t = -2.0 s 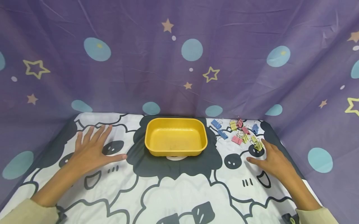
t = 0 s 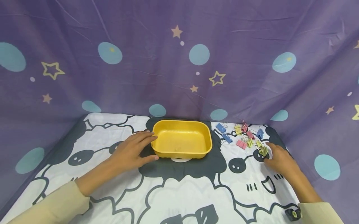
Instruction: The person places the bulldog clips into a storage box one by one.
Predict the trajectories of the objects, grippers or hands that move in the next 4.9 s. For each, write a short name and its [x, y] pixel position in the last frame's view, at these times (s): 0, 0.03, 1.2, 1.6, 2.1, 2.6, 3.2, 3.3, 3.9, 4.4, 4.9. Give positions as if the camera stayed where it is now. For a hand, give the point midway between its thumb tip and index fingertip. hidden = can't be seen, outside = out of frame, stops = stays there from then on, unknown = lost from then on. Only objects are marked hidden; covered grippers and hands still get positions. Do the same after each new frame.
yellow bulldog clip: [264, 151] [264, 151] [264, 151] [263, 152] [263, 155] [262, 156] [260, 156] [260, 155] [260, 151] [256, 146] [251, 143]
right hand: [263, 151] [263, 151] [263, 152] [264, 152] [263, 155] [262, 158] [260, 159] [259, 159] [260, 155] [256, 150] [250, 147]

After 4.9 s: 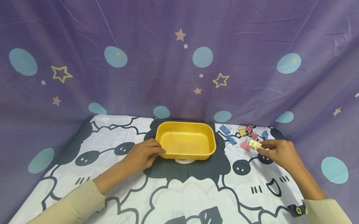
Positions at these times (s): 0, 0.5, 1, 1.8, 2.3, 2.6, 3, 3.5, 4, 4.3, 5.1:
yellow bulldog clip: [255, 144] [251, 141] [245, 138] [233, 137] [224, 138] [220, 138] [218, 137] [214, 137] [209, 137] [208, 138] [201, 143]
right hand: [254, 148] [250, 145] [245, 141] [233, 140] [223, 140] [220, 140] [218, 139] [213, 139] [209, 139] [208, 140] [201, 145]

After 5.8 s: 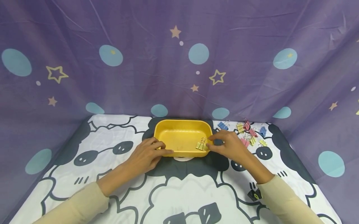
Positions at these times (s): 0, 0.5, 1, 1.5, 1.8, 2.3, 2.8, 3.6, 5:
right hand: [204, 142] [211, 141] [219, 142] [224, 143] [226, 143] [231, 143] [238, 145] [251, 147] [264, 144]

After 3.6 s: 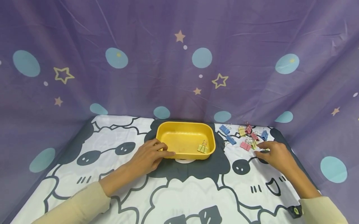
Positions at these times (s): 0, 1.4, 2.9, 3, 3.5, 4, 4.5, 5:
yellow bulldog clip: [265, 147] [265, 147] [265, 147] [265, 147] [264, 147] [264, 145] [264, 143] [259, 138]
right hand: [252, 150] [266, 148] [265, 152] [264, 152] [263, 148] [261, 148] [262, 144] [256, 141]

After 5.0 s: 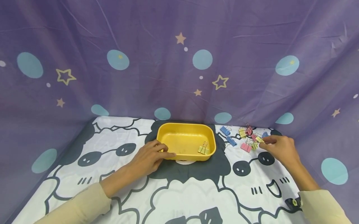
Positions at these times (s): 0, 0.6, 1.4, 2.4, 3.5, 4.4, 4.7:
yellow bulldog clip: [260, 139] [250, 136] [242, 134] [235, 134] [222, 135] [205, 139] [201, 139]
right hand: [257, 142] [248, 138] [240, 136] [233, 136] [220, 137] [202, 139] [198, 140]

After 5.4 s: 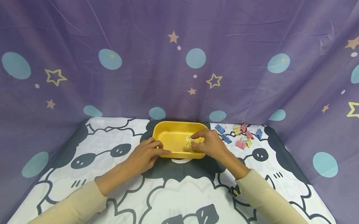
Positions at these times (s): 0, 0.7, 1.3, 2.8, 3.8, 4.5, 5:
yellow bulldog clip: [189, 140] [186, 147] stops
right hand: [188, 141] [195, 138] [207, 136] [222, 143] [224, 145] [223, 142] [226, 137]

